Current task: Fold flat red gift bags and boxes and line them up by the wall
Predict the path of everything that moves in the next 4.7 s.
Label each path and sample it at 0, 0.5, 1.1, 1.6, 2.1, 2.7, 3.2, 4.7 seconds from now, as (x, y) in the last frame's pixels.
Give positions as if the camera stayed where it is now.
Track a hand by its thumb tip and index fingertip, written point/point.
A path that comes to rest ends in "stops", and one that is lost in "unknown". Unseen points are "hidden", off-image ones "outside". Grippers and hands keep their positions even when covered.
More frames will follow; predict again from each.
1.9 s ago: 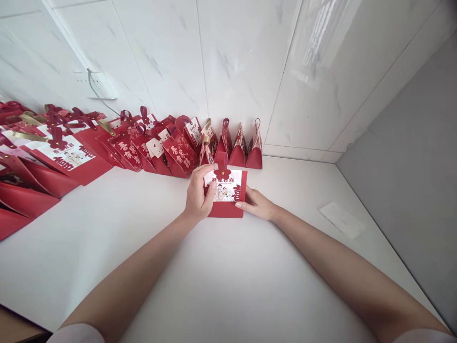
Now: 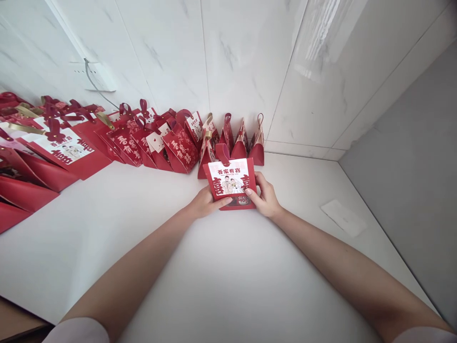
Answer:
red gift box with window and white label: (231, 184) (222, 171) (227, 170) (225, 175) (228, 176) (231, 177) stops
left hand: (230, 199)/(233, 184) (224, 188)/(225, 182) (220, 180)/(233, 189) (228, 191)/(229, 185) (229, 192)/(232, 187) (230, 194)/(234, 188) (230, 193)/(234, 186) (228, 190)/(222, 174)
right hand: (245, 189)/(245, 176) (275, 164)/(258, 169) (270, 165)/(255, 172) (269, 166)/(253, 173) (267, 166)/(252, 173) (266, 167)/(251, 176) (265, 166)/(251, 176) (247, 178)/(238, 179)

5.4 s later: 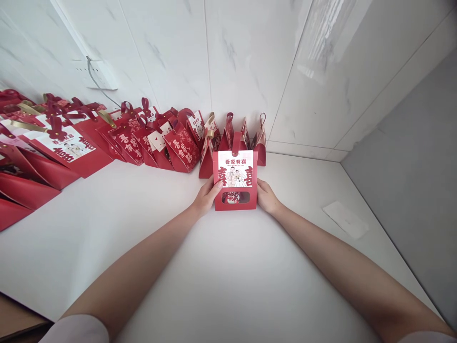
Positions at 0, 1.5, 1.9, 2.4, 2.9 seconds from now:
red gift box with window and white label: (236, 179) (235, 181) (236, 181) (236, 180) (230, 199)
left hand: (221, 182)/(227, 173) (221, 181)/(226, 172) (223, 183)/(227, 173) (222, 182)/(226, 172) (215, 174)/(230, 189)
right hand: (249, 179)/(239, 181) (248, 181)/(239, 179) (248, 181)/(239, 180) (248, 181)/(239, 180) (252, 193)/(255, 207)

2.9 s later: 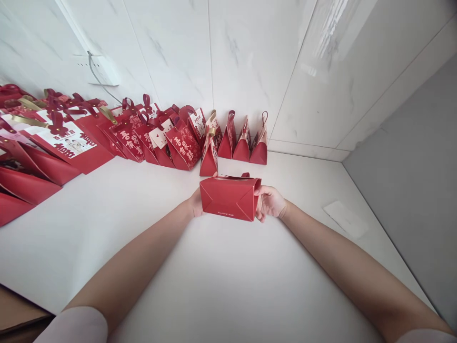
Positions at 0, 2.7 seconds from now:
red gift box with window and white label: (230, 197) (237, 185)
right hand: (252, 192)/(256, 205) (243, 198)/(241, 213)

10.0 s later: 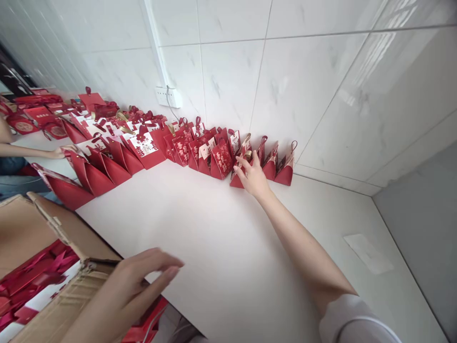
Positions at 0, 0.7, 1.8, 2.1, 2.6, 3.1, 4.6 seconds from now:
red gift box with cartoon couple and gold ribbon: (239, 173) (248, 189) stops
left hand: (177, 269)/(184, 268) (244, 194)/(239, 183) (233, 182)/(240, 182) (229, 180)/(240, 184) stops
right hand: (236, 168)/(237, 159) (254, 197)/(261, 185) (260, 193)/(258, 196) stops

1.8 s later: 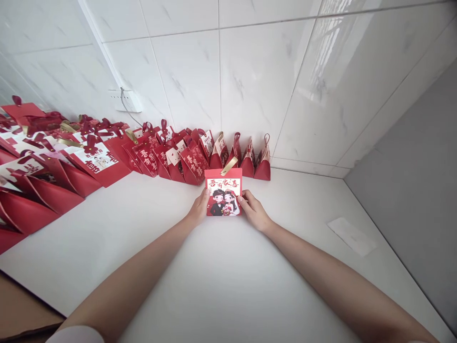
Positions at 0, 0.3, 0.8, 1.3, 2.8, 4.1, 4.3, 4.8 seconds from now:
left hand: (208, 189)/(218, 187) (205, 188)/(219, 189) (206, 189)/(220, 190) (205, 189)/(220, 191) (207, 188)/(221, 189) (211, 189)/(218, 186) (207, 186)/(206, 177) (208, 185)/(214, 183)
right hand: (239, 196)/(238, 200) (239, 197)/(238, 200) (239, 197)/(238, 200) (239, 198)/(238, 201) (239, 198)/(238, 201) (246, 191)/(241, 195) (232, 216)/(232, 190) (233, 209)/(233, 203)

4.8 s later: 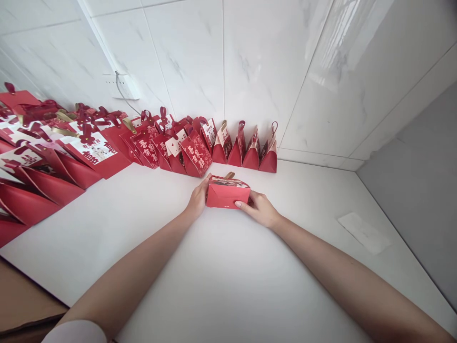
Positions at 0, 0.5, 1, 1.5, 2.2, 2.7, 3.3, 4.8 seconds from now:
red gift box with cartoon couple and gold ribbon: (228, 191) (229, 192) (229, 192) (228, 192) (229, 185) (229, 185) (228, 182) (232, 187)
left hand: (209, 178)/(216, 175) (210, 180)/(215, 175) (211, 180)/(215, 174) (204, 176)/(216, 173) (223, 193)/(228, 176) (222, 192)/(226, 175) (212, 183)/(216, 175) (207, 175)/(219, 185)
right hand: (236, 203)/(236, 196) (237, 202)/(236, 197) (237, 202)/(237, 197) (237, 202)/(238, 193) (240, 206)/(236, 182) (240, 206)/(236, 181) (239, 200)/(244, 175) (244, 198)/(242, 180)

